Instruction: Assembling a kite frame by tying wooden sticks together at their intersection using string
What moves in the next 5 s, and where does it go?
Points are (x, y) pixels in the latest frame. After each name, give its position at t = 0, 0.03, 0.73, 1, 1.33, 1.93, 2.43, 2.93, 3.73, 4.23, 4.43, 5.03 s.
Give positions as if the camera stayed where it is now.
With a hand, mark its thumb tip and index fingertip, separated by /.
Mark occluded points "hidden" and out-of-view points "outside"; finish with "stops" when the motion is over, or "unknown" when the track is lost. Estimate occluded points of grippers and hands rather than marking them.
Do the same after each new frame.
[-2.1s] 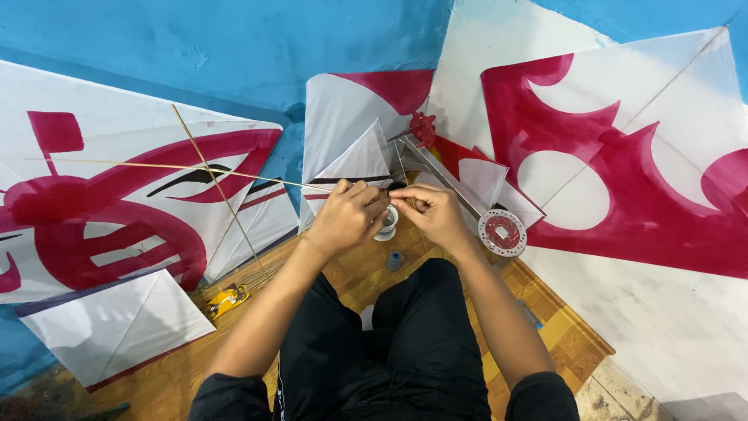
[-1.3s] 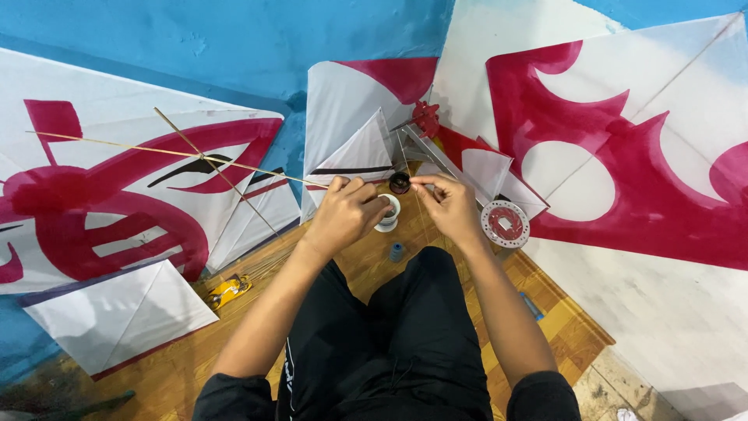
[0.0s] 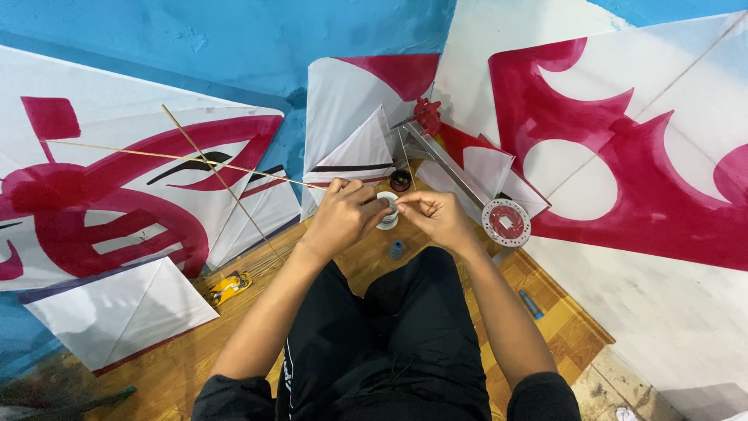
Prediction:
crossed wooden stick kite frame: (205, 160) (205, 160) (214, 171) (211, 174) (207, 189) (199, 199) (203, 213) (197, 201) (194, 205) (197, 207) (199, 209) (202, 211)
left hand: (389, 206)/(383, 205) (389, 206)/(383, 206) (388, 213)/(381, 213) (386, 211)/(381, 211) (382, 210)/(381, 208) (384, 208)/(380, 207) (383, 213)/(380, 212) (385, 217)/(375, 224) (384, 216)/(376, 223) (385, 214)/(378, 223) stops

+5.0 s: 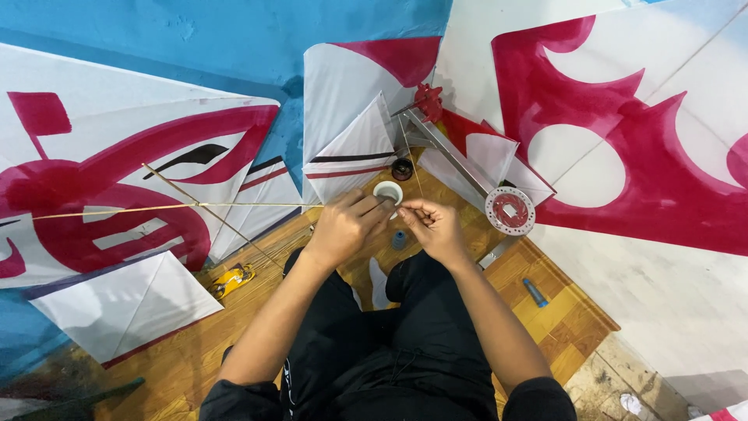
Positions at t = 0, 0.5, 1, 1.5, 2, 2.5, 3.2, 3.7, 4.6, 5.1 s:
crossed wooden stick kite frame: (200, 205) (191, 204) (187, 212) (192, 212) (194, 204) (185, 208) (184, 202) (196, 196) (197, 200) (189, 206)
right hand: (399, 209)/(396, 208) (402, 219)/(399, 211) (403, 217)/(399, 212) (401, 216)/(397, 212) (403, 218)/(394, 218) (404, 217)/(399, 222) (399, 223)/(397, 233) (406, 214)/(398, 221) (401, 222)/(392, 227) (406, 223)/(400, 236)

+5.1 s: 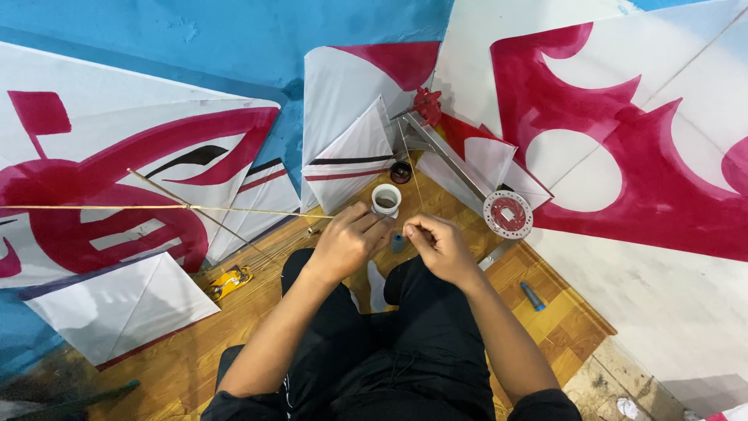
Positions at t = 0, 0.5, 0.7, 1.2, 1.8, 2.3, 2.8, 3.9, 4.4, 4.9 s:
crossed wooden stick kite frame: (191, 207) (198, 202) (194, 205) (196, 198) (192, 197) (199, 185) (216, 188) (169, 181) (147, 191) (150, 149)
left hand: (391, 223)/(382, 231) (392, 222)/(385, 231) (392, 222)/(382, 231) (392, 221)/(383, 231) (392, 219)/(387, 225) (400, 220)/(396, 225) (388, 172)/(387, 177) (298, 55)/(291, 48) (218, 17)/(211, 6) (261, 119)/(253, 90)
right hand: (407, 225)/(402, 238) (403, 227)/(394, 236) (399, 233)/(394, 245) (409, 219)/(405, 235) (405, 232)/(406, 250) (412, 213)/(406, 225) (414, 205)/(404, 213) (386, 258)/(383, 236) (373, 273)/(371, 276) (380, 261)/(378, 269)

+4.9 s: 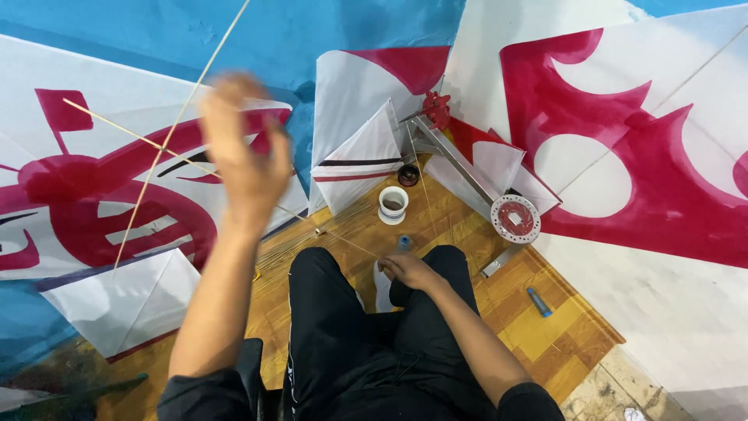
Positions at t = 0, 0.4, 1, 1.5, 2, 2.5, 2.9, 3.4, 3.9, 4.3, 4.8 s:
crossed wooden stick kite frame: (162, 149) (123, 112) (111, 160) (113, 203) (111, 200) (97, 213) (91, 207) (93, 205) (96, 212) (91, 211) (84, 213)
left hand: (270, 121)/(263, 92) (378, 242)/(369, 238) (365, 216)/(363, 218) (383, 217)/(382, 221) (385, 220)/(389, 216) (381, 220)/(384, 218) (385, 221)/(385, 224) (384, 224)/(388, 224) (382, 224)/(385, 227) stops
right hand: (385, 263)/(383, 270) (385, 243)/(381, 248) (405, 221)/(399, 239) (405, 215)/(394, 224) (407, 219)/(399, 221) (413, 222)/(404, 229) (397, 228)/(392, 223) (405, 223)/(398, 225) (409, 221)/(400, 228) (403, 226)/(395, 228) (402, 229)/(396, 229)

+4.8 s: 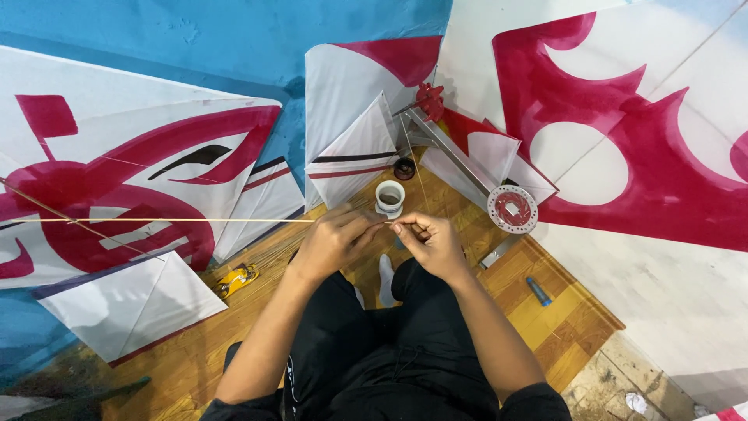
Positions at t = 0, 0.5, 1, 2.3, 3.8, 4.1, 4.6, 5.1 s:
crossed wooden stick kite frame: (72, 220) (78, 228) (83, 232) (73, 228) (109, 117) (135, 218) (145, 253) (131, 267)
left hand: (376, 222)/(378, 225) (377, 221)/(382, 220) (375, 220)/(377, 221) (374, 221)/(373, 222) (377, 222)/(374, 219) (388, 216)/(393, 205) (387, 220)/(394, 220) (384, 223)/(384, 228)
right hand: (398, 227)/(392, 227) (388, 232)/(384, 237) (392, 229)/(383, 229) (394, 225)/(385, 218) (415, 214)/(410, 213) (406, 225)/(402, 224) (395, 234)/(395, 225) (396, 232)/(394, 228)

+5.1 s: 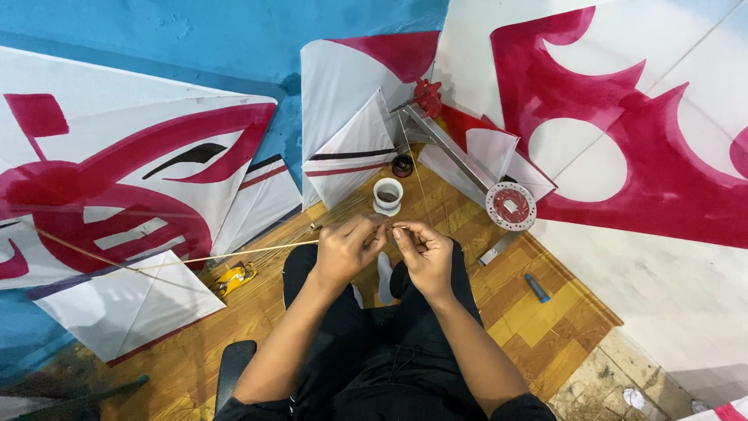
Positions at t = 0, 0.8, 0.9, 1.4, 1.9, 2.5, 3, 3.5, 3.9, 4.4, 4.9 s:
crossed wooden stick kite frame: (126, 268) (105, 253) (107, 253) (141, 256) (164, 142) (114, 65) (247, 47) (301, 8) (382, 33) (412, 81) (433, 97)
thin white string: (422, 194) (422, 195) (422, 195) (422, 195) (424, 193) (384, 217) (371, 237) (382, 219) (396, 187) (417, 173) (419, 177)
left hand: (382, 222)/(381, 227) (374, 219)/(368, 228) (372, 218)/(365, 230) (373, 211)/(373, 192) (357, 208)/(354, 199) (351, 191)/(356, 184) (355, 211)/(362, 208) (369, 233)/(369, 245) (381, 242)/(379, 253) (384, 259)/(383, 269) (390, 260)/(388, 270)
right hand: (394, 230)/(392, 226) (387, 234)/(387, 229) (385, 235)/(385, 230) (395, 228)/(392, 229) (427, 213)/(420, 212) (395, 226)/(385, 224) (384, 248)/(376, 255) (398, 221)/(388, 218) (408, 188)/(403, 185) (422, 119)/(419, 114) (425, 109)/(436, 97)

